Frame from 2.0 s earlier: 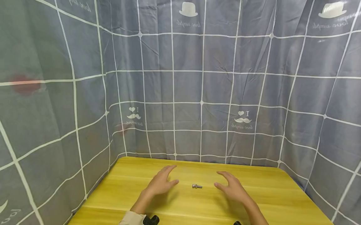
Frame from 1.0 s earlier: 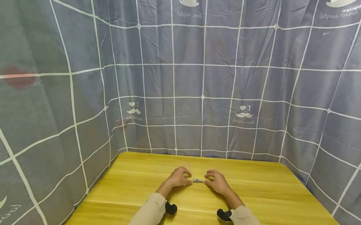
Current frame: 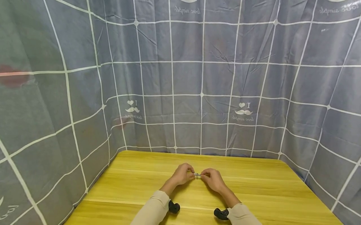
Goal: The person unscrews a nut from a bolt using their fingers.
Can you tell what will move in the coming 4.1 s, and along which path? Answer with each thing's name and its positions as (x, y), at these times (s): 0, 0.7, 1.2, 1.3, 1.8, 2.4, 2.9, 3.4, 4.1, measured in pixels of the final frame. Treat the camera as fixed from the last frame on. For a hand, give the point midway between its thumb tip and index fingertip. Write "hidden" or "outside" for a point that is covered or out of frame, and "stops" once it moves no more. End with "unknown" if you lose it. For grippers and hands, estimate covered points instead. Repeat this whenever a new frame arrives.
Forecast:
silver metal bolt: (198, 176) (200, 163) (199, 160) (199, 160) (199, 159) (200, 161) (199, 160) stops
small metal hex nut: (197, 176) (199, 163) (198, 160) stops
left hand: (194, 176) (195, 164) (194, 161) stops
right hand: (199, 176) (201, 165) (198, 160) stops

